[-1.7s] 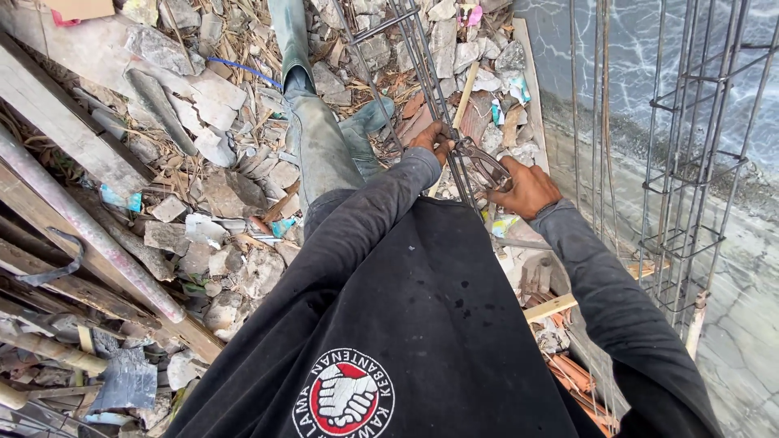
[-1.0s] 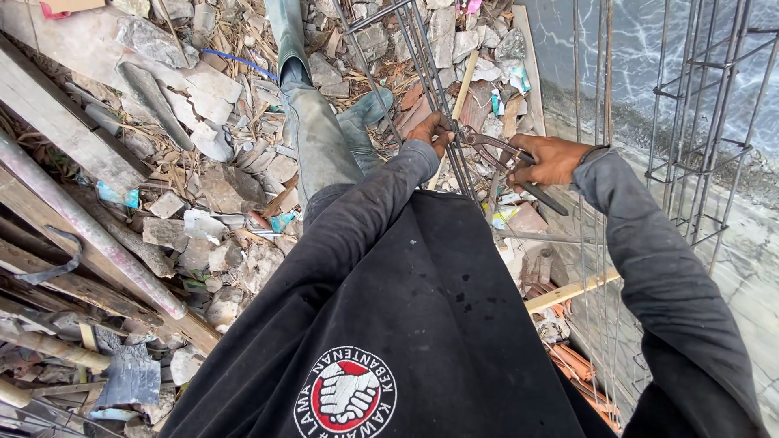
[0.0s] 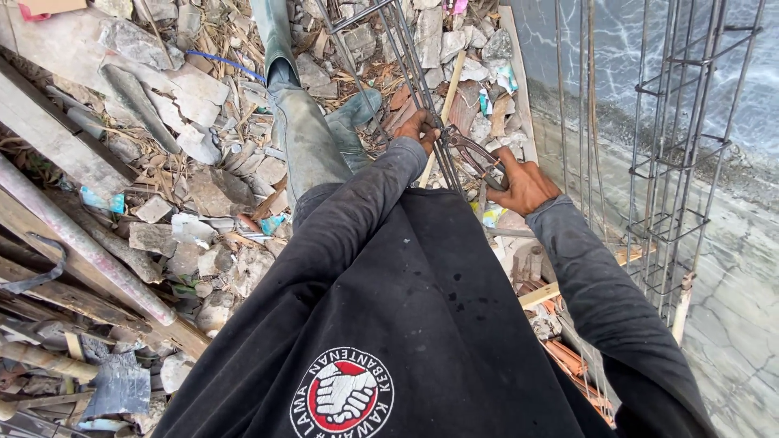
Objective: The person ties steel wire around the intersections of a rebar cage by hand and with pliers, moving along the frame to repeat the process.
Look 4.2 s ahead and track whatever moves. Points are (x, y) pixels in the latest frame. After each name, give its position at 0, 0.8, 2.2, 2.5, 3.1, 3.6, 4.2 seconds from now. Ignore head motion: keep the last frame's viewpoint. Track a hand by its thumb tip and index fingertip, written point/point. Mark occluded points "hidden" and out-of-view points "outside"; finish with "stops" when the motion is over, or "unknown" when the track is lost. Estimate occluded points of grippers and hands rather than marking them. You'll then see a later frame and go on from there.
dark steel pincer pliers: (475, 156) (495, 159) (508, 164) (512, 168) (498, 178) (610, 148) (528, 207)
left hand: (436, 133)/(435, 126) (443, 135)/(440, 129) (486, 132)/(501, 150) (491, 138)/(511, 157) (483, 151)/(497, 161) (593, 155)/(596, 138) outside
right hand: (491, 192)/(500, 159) (508, 161)/(514, 175) (521, 190)/(536, 161) (536, 187)/(550, 162) (528, 204)/(534, 184) (514, 195)/(515, 178) (534, 183)/(533, 162)

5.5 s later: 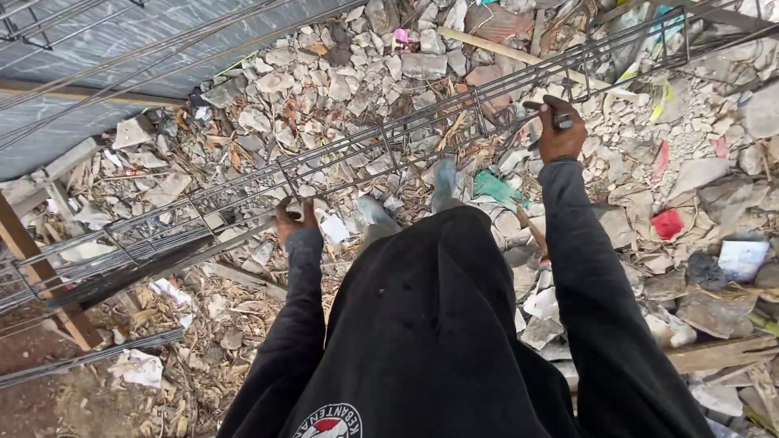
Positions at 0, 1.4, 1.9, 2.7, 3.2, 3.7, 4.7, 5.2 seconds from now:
short piece of thin steel tie wire: hidden (374, 160) (427, 173) (400, 171) (422, 166) stops
left hand: (310, 203)/(296, 202) (368, 151)/(370, 155) (410, 141)/(410, 144) (408, 157)/(387, 152) (422, 161)/(412, 161) (422, 167)/(417, 166) (418, 162)/(413, 171) (421, 168)/(416, 171)
right hand: (545, 109)/(549, 102) (388, 168)/(382, 162) (451, 190)/(448, 183) (413, 186)/(409, 184) (427, 175)/(422, 173) (433, 158)/(437, 147) (435, 164)/(436, 159) (432, 163)/(438, 159)

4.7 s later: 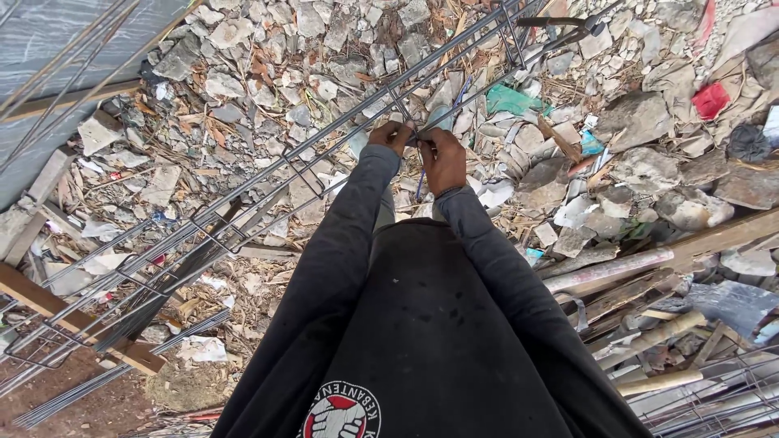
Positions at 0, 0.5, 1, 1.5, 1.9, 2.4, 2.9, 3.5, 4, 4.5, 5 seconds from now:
dark steel pincer pliers: (562, 29) (562, 29) (562, 29) (562, 29) (562, 29) (562, 29) (562, 29) (562, 29) (602, 39) (514, 156) (427, 148)
short piece of thin steel tie wire: (415, 136) (414, 134) (410, 140) (410, 135) (407, 131) (419, 137) (421, 130) (394, 134) (397, 134) (405, 138) (397, 134)
left hand: (411, 125)/(409, 132) (416, 129)/(412, 132) (410, 133)/(408, 139) (407, 135)/(407, 138) (399, 132)/(401, 133) (411, 129)/(404, 133) (417, 124)/(414, 128) (389, 144)/(384, 138) (393, 143)/(408, 133) (415, 145)/(410, 146) (413, 149)/(399, 140)
right hand: (423, 142)/(422, 136) (419, 145)/(424, 138) (420, 133)/(417, 138) (410, 131)/(410, 115) (417, 136)/(416, 125) (424, 147)/(429, 143) (429, 135)/(428, 141) (549, 63)/(583, 35) (647, 65)/(694, 13) (510, 140)/(496, 125) (432, 164)/(419, 143)

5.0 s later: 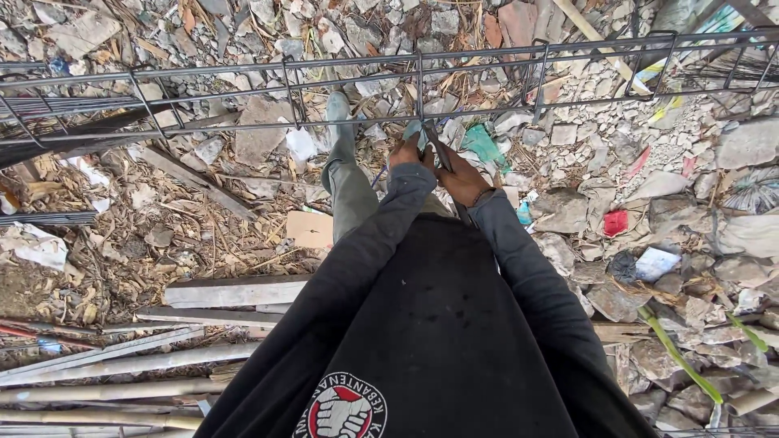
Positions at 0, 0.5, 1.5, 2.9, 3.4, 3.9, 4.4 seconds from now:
dark steel pincer pliers: (441, 155) (439, 153) (450, 156) (448, 173) (437, 186) (452, 195) (507, 236)
short piece of thin steel tie wire: (421, 125) (424, 126) (432, 119) (438, 120) (440, 125) hidden hidden
left hand: (428, 147)/(419, 132) (439, 159)/(417, 136) (451, 129)/(454, 142) (466, 138)/(463, 160) (460, 154)/(457, 167) (469, 173)/(457, 171) (492, 228)/(517, 219)
right hand: (438, 171)/(434, 145) (444, 166)/(440, 138) (441, 199)/(460, 175) (455, 196)/(463, 202) (452, 209)/(431, 213) (463, 221)/(441, 223) (499, 235)/(499, 221)

